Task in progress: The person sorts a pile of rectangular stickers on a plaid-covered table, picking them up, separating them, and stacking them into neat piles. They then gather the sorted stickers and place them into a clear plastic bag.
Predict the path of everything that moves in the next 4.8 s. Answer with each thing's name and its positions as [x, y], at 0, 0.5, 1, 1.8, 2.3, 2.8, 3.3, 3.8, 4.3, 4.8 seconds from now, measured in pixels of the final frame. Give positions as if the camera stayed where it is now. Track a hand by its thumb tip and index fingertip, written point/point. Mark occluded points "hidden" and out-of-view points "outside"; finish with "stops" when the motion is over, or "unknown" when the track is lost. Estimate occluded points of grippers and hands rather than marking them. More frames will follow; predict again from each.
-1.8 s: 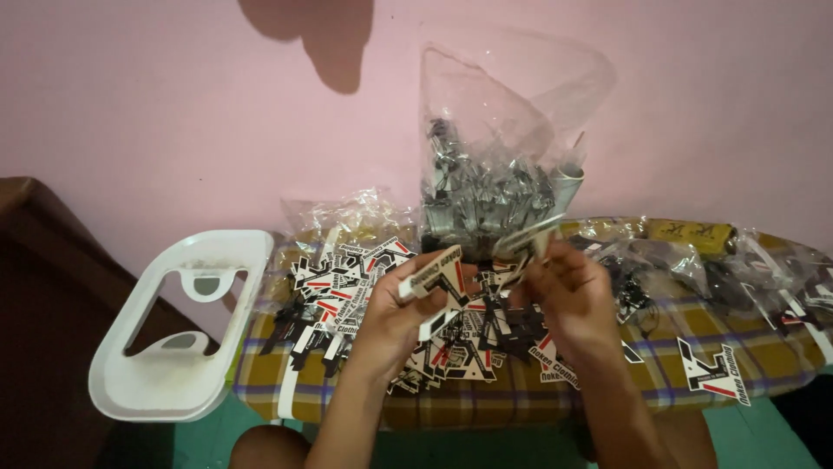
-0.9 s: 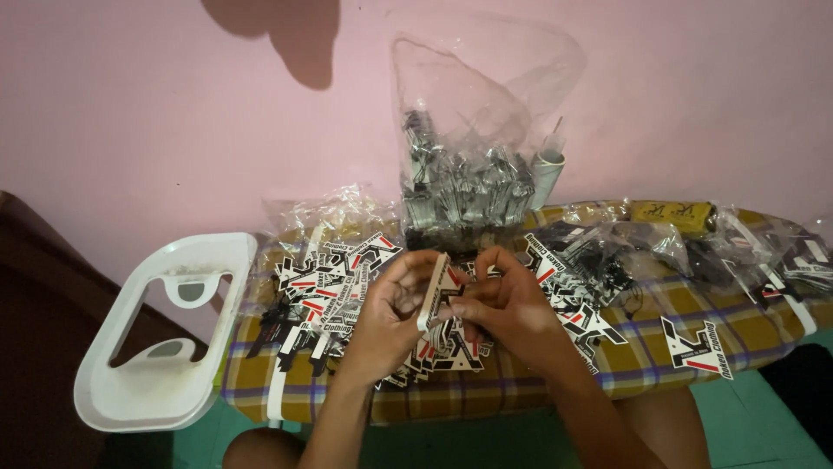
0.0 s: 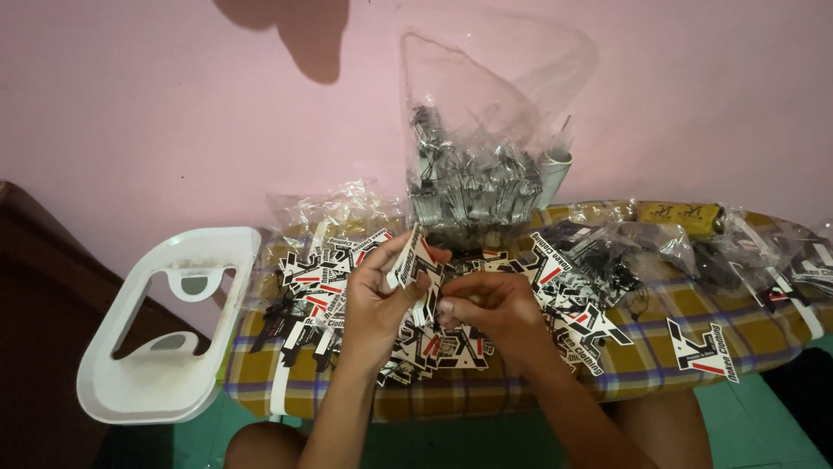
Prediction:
stack of K-logo stickers: [416, 271] [401, 262] [426, 279] [394, 281] [385, 280] [398, 283] [425, 281] [416, 280] [429, 274] [441, 297]
K-logo sticker: hidden hidden hidden hidden [505, 299] [515, 301] [529, 280] [541, 267] [525, 240] [463, 271]
left hand: [431, 277]/[420, 232] [413, 274]/[402, 234] [441, 284]/[430, 236] [412, 290]/[403, 239] [402, 295]/[392, 243] [417, 295]/[408, 244] [441, 289]/[432, 239] [431, 291]/[424, 240] [446, 289]/[430, 227] [446, 301]/[430, 256]
right hand: [441, 306]/[441, 294] [456, 310]/[442, 291] [410, 339]/[443, 275] [501, 310]/[495, 282] [528, 318]/[518, 281] [513, 323]/[507, 307] [529, 314]/[521, 308] [539, 262]/[531, 252] [556, 228]/[556, 214] [489, 270]/[485, 267]

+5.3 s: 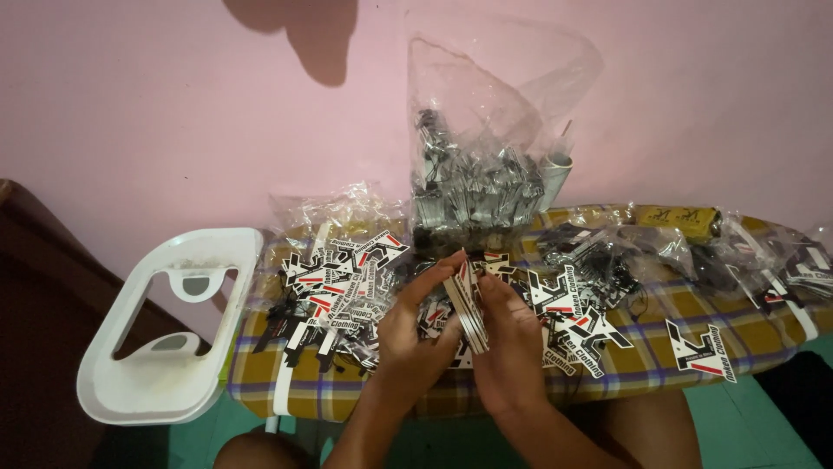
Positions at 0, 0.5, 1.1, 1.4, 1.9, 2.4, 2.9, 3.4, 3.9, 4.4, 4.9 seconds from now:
stack of K-logo stickers: [466, 306] [432, 294] [384, 276] [385, 274] [403, 282] [448, 296] [440, 287] [427, 282] [433, 279] [425, 278] [438, 288]
left hand: [456, 321]/[451, 266] [441, 302]/[412, 247] [399, 278]/[371, 229] [401, 275]/[377, 228] [422, 287]/[410, 236] [468, 315]/[447, 257] [447, 300]/[430, 247] [445, 295]/[422, 248] [452, 287]/[428, 241] [445, 282]/[419, 237] [453, 293]/[437, 246]
right hand: [483, 282]/[475, 281] [473, 290]/[474, 289] [450, 317]/[450, 317] [441, 327]/[441, 317] [477, 315]/[471, 302] [453, 335]/[458, 307] [442, 325]/[444, 262] [447, 312]/[435, 291] [426, 322]/[419, 290] [454, 297]/[428, 320] [457, 302]/[449, 303]

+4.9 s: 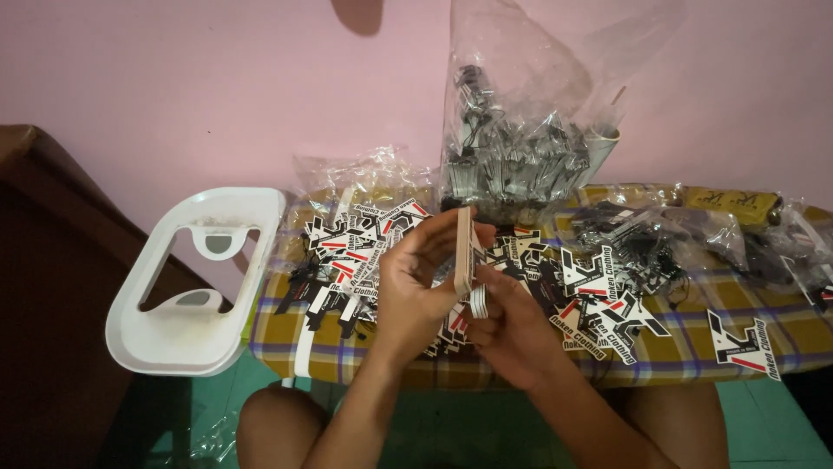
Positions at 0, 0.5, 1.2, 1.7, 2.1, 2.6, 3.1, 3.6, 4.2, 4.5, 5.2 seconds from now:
stack of K-logo stickers: [469, 261] [448, 261] [399, 253] [422, 259] [440, 260] [451, 263] [466, 264] [472, 261] [474, 261] [489, 275] [475, 275]
K-logo sticker: hidden hidden hidden [541, 289] [544, 286] [555, 240] [577, 223] [591, 228] [564, 249] [519, 266] [496, 269]
left hand: [489, 266]/[474, 215] [469, 268]/[455, 214] [422, 263]/[399, 209] [448, 279]/[427, 216] [464, 278]/[449, 216] [480, 288]/[461, 224] [492, 289]/[476, 232] [497, 277]/[488, 233] [492, 281]/[486, 240] [511, 307]/[503, 252] [509, 302]/[493, 241]
right hand: [485, 277]/[476, 276] [480, 287]/[469, 315] [429, 322]/[451, 345] [593, 280]/[594, 252] [554, 314]/[528, 266] [559, 264]/[547, 241] [591, 235]/[582, 225] [598, 234]/[601, 228] [567, 257]/[572, 255] [527, 280]/[527, 261] [506, 280]/[512, 266]

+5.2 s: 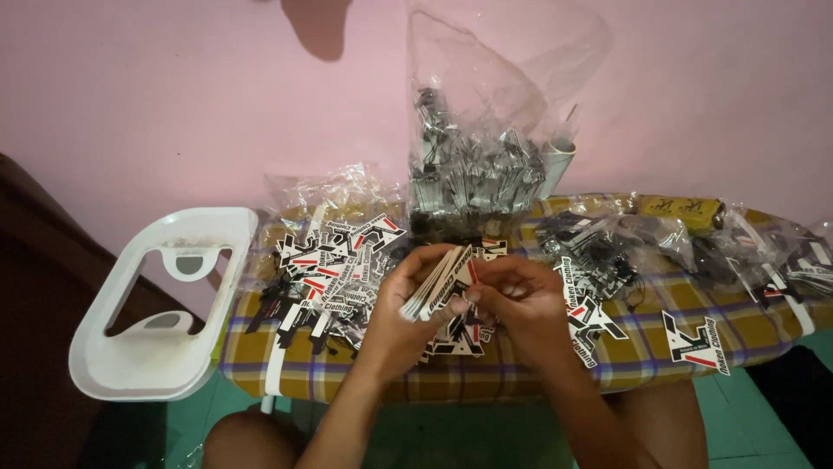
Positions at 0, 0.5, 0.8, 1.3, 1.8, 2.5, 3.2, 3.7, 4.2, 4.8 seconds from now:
stack of K-logo stickers: [439, 287] [431, 278] [416, 271] [382, 270] [375, 275] [415, 290] [427, 281] [438, 266] [430, 262] [434, 268]
left hand: [469, 311]/[454, 253] [459, 277]/[427, 255] [430, 277]/[434, 260] [415, 262]/[418, 251] [420, 264]/[413, 259] [465, 305]/[457, 285] [457, 291]/[448, 252] [458, 274]/[444, 240] [449, 269]/[431, 237] [454, 276]/[439, 237]
right hand: [469, 290]/[474, 276] [457, 284]/[463, 278] [455, 286]/[456, 268] [442, 318]/[437, 300] [425, 332]/[422, 321] [444, 302]/[432, 290] [473, 293]/[452, 277] [418, 315]/[435, 264] [416, 326]/[427, 273] [424, 331]/[424, 296]

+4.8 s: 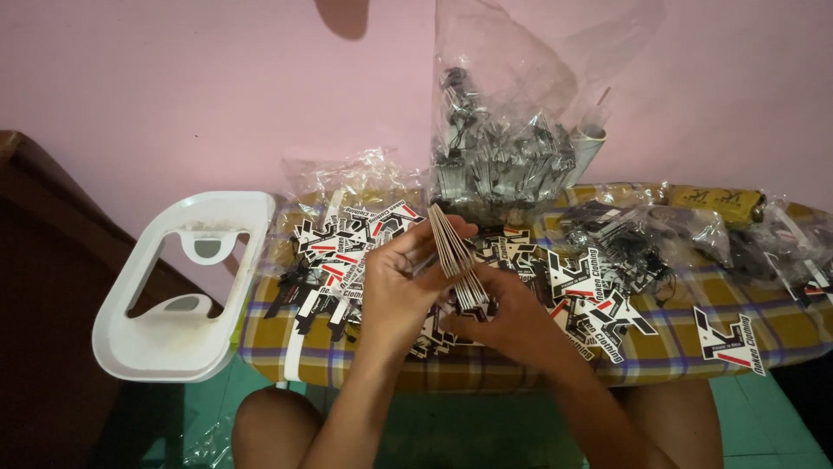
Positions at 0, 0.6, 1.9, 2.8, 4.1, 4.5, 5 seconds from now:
stack of K-logo stickers: [457, 258] [474, 266] [410, 259] [442, 265] [417, 243] stops
K-logo sticker: hidden hidden hidden [546, 281] [571, 216] [529, 251] [529, 251]
left hand: [479, 267]/[464, 225] [490, 282]/[484, 240] [437, 268]/[430, 216] [469, 271]/[466, 227] [433, 246]/[436, 211] [433, 244]/[436, 209] [440, 249]/[440, 212]
right hand: [445, 322]/[445, 286] [451, 301]/[442, 292] [440, 326]/[432, 288] [535, 302]/[528, 273] [584, 233]/[579, 217] [538, 280]/[535, 264] [510, 332]/[502, 298]

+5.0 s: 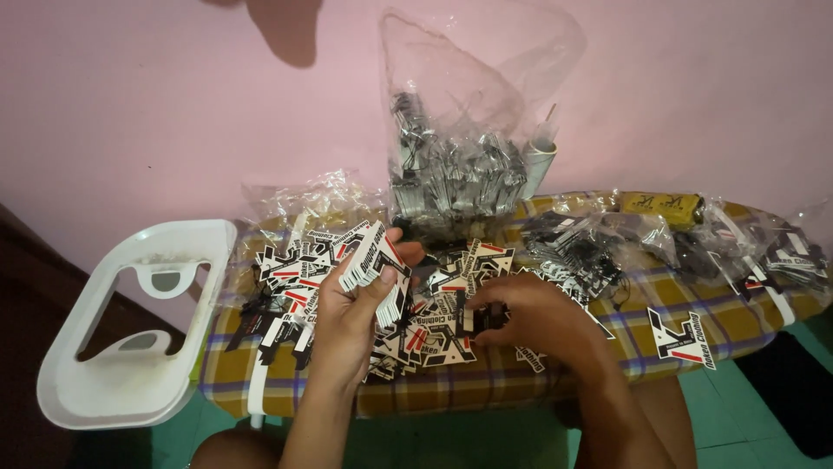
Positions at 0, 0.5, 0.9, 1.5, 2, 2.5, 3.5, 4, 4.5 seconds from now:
stack of K-logo stickers: [376, 268] [376, 266] [375, 266] [385, 271] [380, 271] [391, 272] stops
K-logo sticker: [483, 317] [525, 256] [514, 239] [492, 257] [478, 256] stops
K-logo sticker: hidden hidden hidden hidden [530, 291] [524, 285] [517, 273] [511, 275] [520, 281]
left hand: [395, 270]/[397, 232] [396, 268]/[400, 231] [396, 267]/[396, 229] [402, 274]/[402, 235] [398, 273]/[399, 234] [405, 275]/[407, 238] [409, 276]/[410, 237] stops
right hand: [477, 345]/[468, 312] [512, 264]/[502, 233] [532, 239]/[520, 236] [518, 248]/[518, 225] [530, 264]/[552, 198] [514, 270]/[510, 267] [540, 350]/[534, 290] [539, 342]/[512, 318] [525, 307]/[530, 266]

